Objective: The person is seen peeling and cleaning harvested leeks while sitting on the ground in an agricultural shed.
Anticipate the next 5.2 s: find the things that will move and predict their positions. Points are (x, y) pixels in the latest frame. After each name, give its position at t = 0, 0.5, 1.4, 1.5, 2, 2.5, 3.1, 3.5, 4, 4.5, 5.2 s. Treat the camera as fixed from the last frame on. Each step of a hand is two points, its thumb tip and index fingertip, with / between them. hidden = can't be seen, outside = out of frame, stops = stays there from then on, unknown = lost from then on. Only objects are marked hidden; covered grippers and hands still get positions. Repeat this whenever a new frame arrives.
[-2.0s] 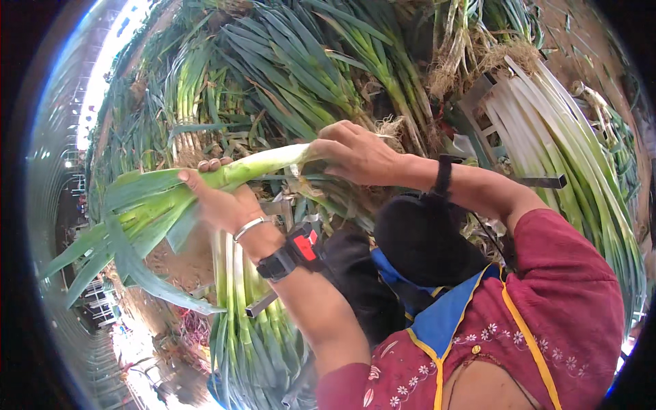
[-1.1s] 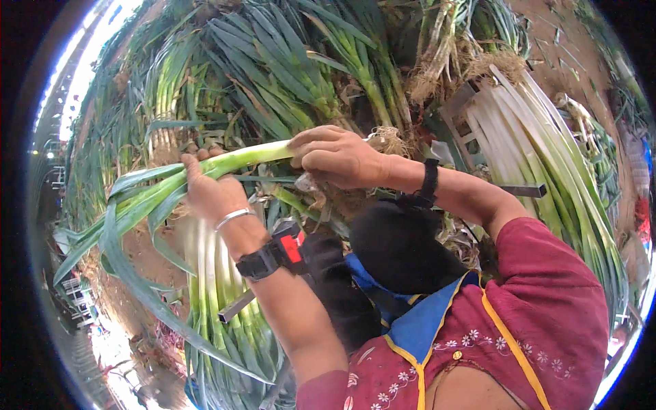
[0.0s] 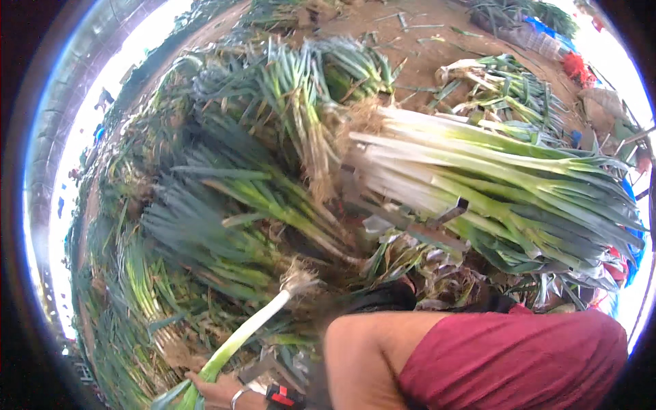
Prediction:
thick leek with green leaves: (218, 361) (213, 360) (213, 346) (212, 344) (216, 349) (220, 341) (215, 340) (222, 359) (219, 383) (222, 392) (228, 387)
left hand: (215, 375)/(190, 369) (202, 363)/(196, 366) (174, 367)/(173, 331) (171, 361)/(182, 335) (182, 342)/(191, 339) (209, 337)/(171, 336) (196, 344)/(178, 329) (173, 370)/(171, 349) (171, 407)/(171, 399) outside (177, 405)/(179, 400)
right hand: outside (282, 318)/(263, 303) (214, 344)/(212, 343) (218, 347)/(214, 340) (234, 336)/(235, 339) (232, 321)/(237, 325) (241, 291)/(240, 303) (248, 288)/(248, 296) (327, 215)/(327, 220) (382, 250)/(381, 236) (336, 274)/(328, 274)

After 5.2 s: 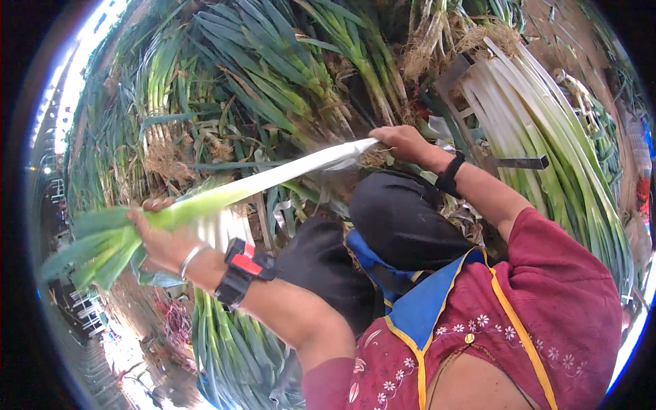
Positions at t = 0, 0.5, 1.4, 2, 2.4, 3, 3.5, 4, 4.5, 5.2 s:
thick leek with green leaves: (205, 203) (188, 210) (191, 194) (192, 188) (195, 184) (197, 176) (212, 180) (205, 185) (202, 188) (190, 230)
left hand: (131, 210)/(138, 203) (106, 244)/(110, 240) (113, 245)/(118, 227) (117, 239)/(124, 222) (124, 219)/(133, 206) (127, 211)/(139, 197) (138, 192)/(141, 180) (119, 229)/(122, 219) (116, 259)/(118, 240) (113, 324)/(106, 291)
right hand: (383, 142)/(375, 137) (410, 133)/(395, 110) (294, 135)/(288, 125) (269, 147)/(260, 131) (256, 161)/(261, 145) (335, 114)/(321, 84) (347, 120)/(342, 111) (441, 118)/(442, 112) (342, 81)/(336, 85) (427, 118)/(430, 114)

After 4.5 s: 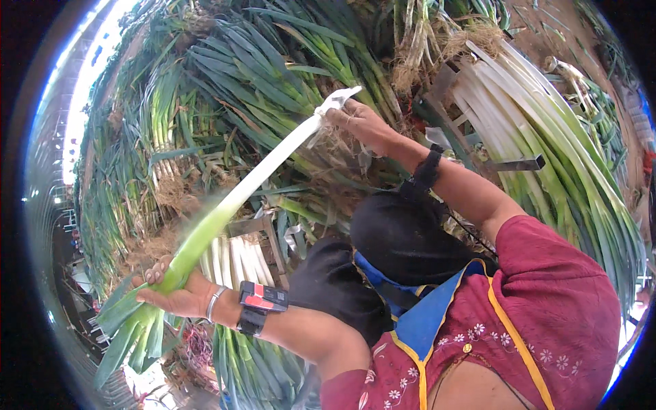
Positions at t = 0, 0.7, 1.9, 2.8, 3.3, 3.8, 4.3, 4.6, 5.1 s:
thick leek with green leaves: (211, 224) (206, 263) (224, 213) (132, 316) (198, 324) (225, 324) (217, 315) stops
slender leek with green leaves: hidden hidden hidden hidden hidden (298, 111) (298, 111) (310, 94) (340, 93)
left hand: (137, 294)/(138, 277) (137, 350)/(129, 321) (171, 244)/(184, 241) (118, 381)/(117, 377) (193, 361)/(188, 368) (222, 347)/(227, 356) (210, 353)/(228, 357) (214, 350)/(232, 351) (208, 256)/(201, 244)
right hand: (329, 112)/(324, 116) (422, 131)/(424, 126) (300, 137)/(277, 126) (245, 165)/(201, 150) (344, 126)/(318, 100) (375, 153)/(368, 141) (334, 157)/(339, 141) (336, 120)/(337, 125) (377, 125)/(361, 143)

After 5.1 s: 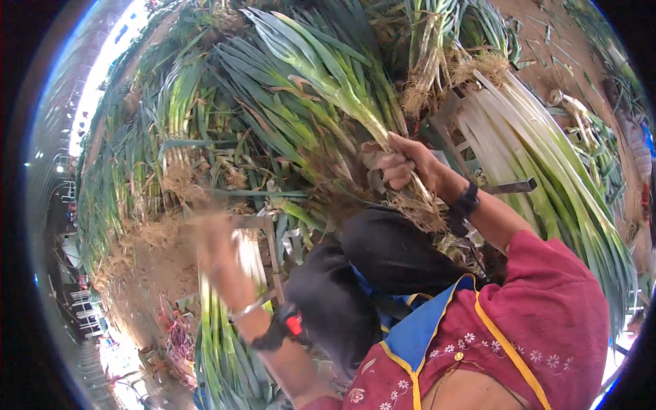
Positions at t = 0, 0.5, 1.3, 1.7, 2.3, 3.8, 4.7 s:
slender leek with green leaves: (354, 106) (280, 134) (303, 132) (279, 135) (283, 148) (228, 192) (234, 187)
left hand: (211, 236)/(205, 226) (260, 138)/(260, 124) (281, 128)/(292, 124) (276, 127)/(282, 126) (246, 128)/(243, 125) (148, 204)/(162, 165) (158, 189)/(165, 165)
right hand: (384, 138)/(368, 152) (376, 195)/(363, 184) (314, 141)/(307, 121) (307, 142)/(303, 127) (309, 176)/(301, 163) (361, 175)/(356, 167) (306, 180)/(301, 170)

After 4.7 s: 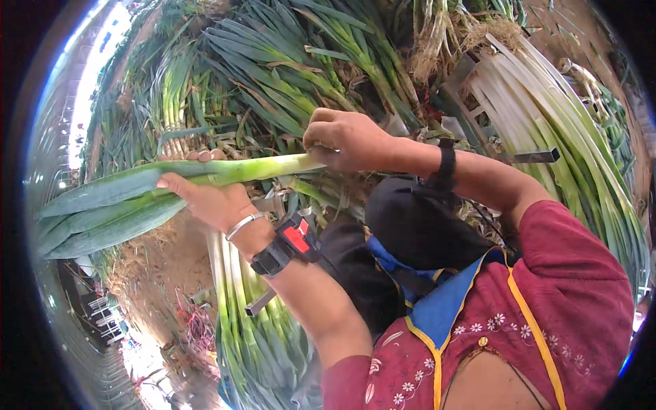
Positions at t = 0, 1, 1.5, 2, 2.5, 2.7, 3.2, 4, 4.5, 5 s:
slender leek with green leaves: (241, 170) (235, 181) (229, 184) (237, 170) (277, 114) (237, 147) (259, 134) (260, 139) (263, 145) (255, 161)
left hand: (157, 185)/(164, 157) (148, 201)/(160, 167) (148, 211)/(155, 184) (172, 183)/(176, 168) (245, 131)/(210, 133) (223, 141)/(209, 145) (250, 127)/(235, 123) (257, 130)/(238, 121) (222, 123)/(235, 127) (231, 154)/(204, 146)
right hand: (319, 155)/(313, 145) (352, 125)/(343, 122) (387, 141)/(380, 111) (418, 127)/(415, 123) (322, 116)/(312, 94) (251, 153)/(242, 136) (282, 140)/(270, 119) (317, 164)/(288, 129) (346, 175)/(323, 149) (356, 148)/(346, 149)

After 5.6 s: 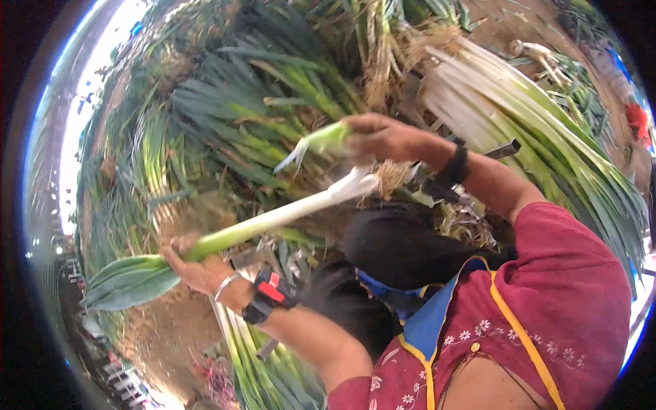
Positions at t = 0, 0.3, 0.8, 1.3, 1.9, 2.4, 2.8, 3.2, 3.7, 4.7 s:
slender leek with green leaves: (231, 237) (224, 253) (214, 257) (204, 260) (220, 233) (220, 235) (222, 235) (219, 236) (213, 233) (209, 256)
left hand: (164, 245)/(168, 240) (154, 281)/(162, 277) (162, 298)/(169, 294) (158, 275)/(170, 275) (175, 244)/(185, 249) (172, 242)/(188, 266) (177, 238)/(194, 260) (182, 238)/(191, 251) (190, 236)/(192, 239) (174, 269)/(184, 307)
right hand: (347, 145)/(334, 146) (388, 87)/(375, 89) (382, 134)/(375, 121) (276, 223)/(249, 191) (255, 189)/(238, 173) (333, 164)/(316, 137) (320, 176)/(311, 165) (315, 169)/(311, 162) (308, 164)/(304, 157) (323, 162)/(316, 144)

